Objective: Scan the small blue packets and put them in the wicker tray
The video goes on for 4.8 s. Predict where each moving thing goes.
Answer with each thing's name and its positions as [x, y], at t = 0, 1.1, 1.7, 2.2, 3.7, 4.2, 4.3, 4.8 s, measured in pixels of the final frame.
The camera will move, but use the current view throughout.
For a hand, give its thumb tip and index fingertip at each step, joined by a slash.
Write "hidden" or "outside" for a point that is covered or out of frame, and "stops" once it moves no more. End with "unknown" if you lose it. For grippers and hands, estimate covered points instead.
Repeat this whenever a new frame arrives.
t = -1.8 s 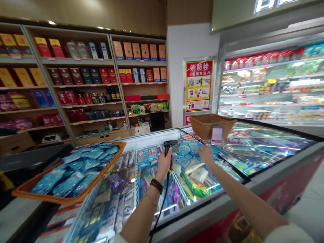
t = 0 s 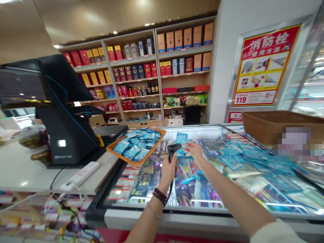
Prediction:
black handheld barcode scanner: [173, 151] [195, 146] [217, 144] [171, 139] [171, 147] [182, 146] [183, 144] [206, 139]
small blue packet: [182, 139] [212, 140] hidden hidden hidden hidden hidden hidden
small blue packet: hidden hidden hidden hidden [181, 147] [191, 147] [196, 145] [245, 152]
left hand: [177, 150]/[174, 160] [203, 147]/[195, 158] [224, 143]/[216, 155] [176, 138]/[173, 148] [176, 145]/[173, 156] [187, 145]/[182, 156] [189, 144]/[184, 154] [214, 139]/[206, 150]
right hand: [180, 143]/[186, 144] [212, 142]/[217, 145] [254, 148]/[256, 152] [198, 137]/[199, 138] [180, 144]/[184, 145] [192, 145]/[195, 145] [198, 144]/[201, 145] [250, 152]/[250, 152]

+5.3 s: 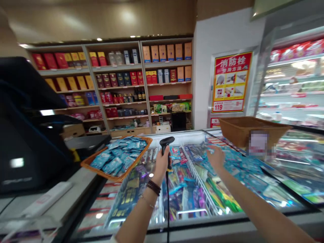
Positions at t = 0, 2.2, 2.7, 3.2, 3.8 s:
black handheld barcode scanner: [166, 144] [153, 156] [168, 153] [185, 149] [134, 146]
small blue packet: hidden [168, 152] [188, 151] [214, 154] hidden
left hand: [170, 143]/[168, 153] [158, 158]/[153, 168] [174, 153]/[168, 162] [191, 148]/[185, 158] [139, 143]/[138, 154]
right hand: [207, 150]/[205, 148] [173, 151]/[169, 151] [193, 151]/[190, 152] [224, 150]/[223, 146] [168, 147]/[167, 142]

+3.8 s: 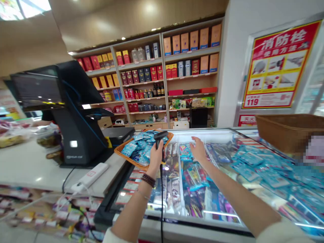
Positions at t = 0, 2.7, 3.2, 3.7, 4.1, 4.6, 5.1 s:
black handheld barcode scanner: [159, 139] [214, 148] [184, 139] [140, 143] [141, 144] [162, 142] [177, 153]
small blue packet: hidden hidden hidden [157, 140] [158, 138] [174, 143] [189, 154]
left hand: [164, 136]/[162, 147] [223, 149]/[215, 159] [190, 137]/[186, 148] [144, 140]/[144, 151] [145, 143]/[145, 153] [167, 143]/[162, 153] [183, 154]/[177, 163]
right hand: [190, 143]/[189, 138] [262, 155]/[259, 154] [217, 145]/[216, 139] [157, 140]/[160, 138] [158, 142]/[160, 141] [175, 141]/[180, 146] [188, 148]/[194, 153]

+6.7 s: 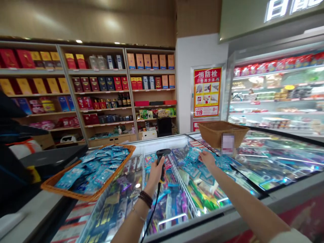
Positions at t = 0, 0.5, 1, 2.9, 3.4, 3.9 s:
black handheld barcode scanner: [161, 155] [129, 156] [87, 166] [147, 168] [154, 166] [150, 158]
small blue packet: hidden hidden hidden [158, 169] [172, 165] [189, 159]
left hand: [166, 155]/[162, 164] [134, 154]/[133, 164] [91, 162]/[92, 176] [152, 170]/[146, 181] [160, 166]/[153, 177] [155, 157]/[151, 167]
right hand: [196, 152]/[197, 155] [176, 148]/[179, 144] [122, 155]/[124, 151] [165, 161]/[162, 160] [178, 159]/[175, 159] unknown

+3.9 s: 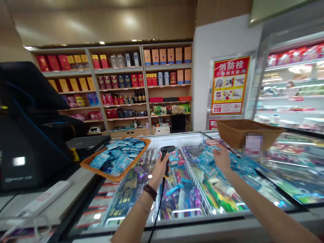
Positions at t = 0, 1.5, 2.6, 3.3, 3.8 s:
black handheld barcode scanner: [166, 151] [117, 152] [164, 165] [165, 148] [140, 145]
small blue packet: hidden [143, 154] [179, 157] [211, 155] hidden
left hand: [171, 150]/[167, 160] [123, 149]/[121, 160] [168, 167]/[162, 177] [170, 146]/[164, 157] [144, 143]/[142, 153]

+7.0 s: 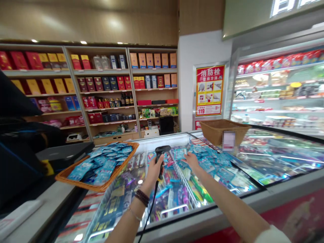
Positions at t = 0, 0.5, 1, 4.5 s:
black handheld barcode scanner: [161, 152] [164, 152] [123, 153] [151, 167]
left hand: [164, 152]/[161, 162] [168, 151]/[166, 161] [127, 152]/[126, 161] [155, 169]/[151, 178]

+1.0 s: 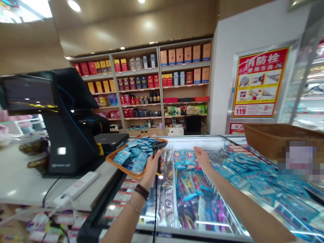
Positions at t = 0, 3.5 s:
black handheld barcode scanner: [157, 148] [184, 168]
left hand: [162, 148]/[159, 157] [188, 171]/[183, 179]

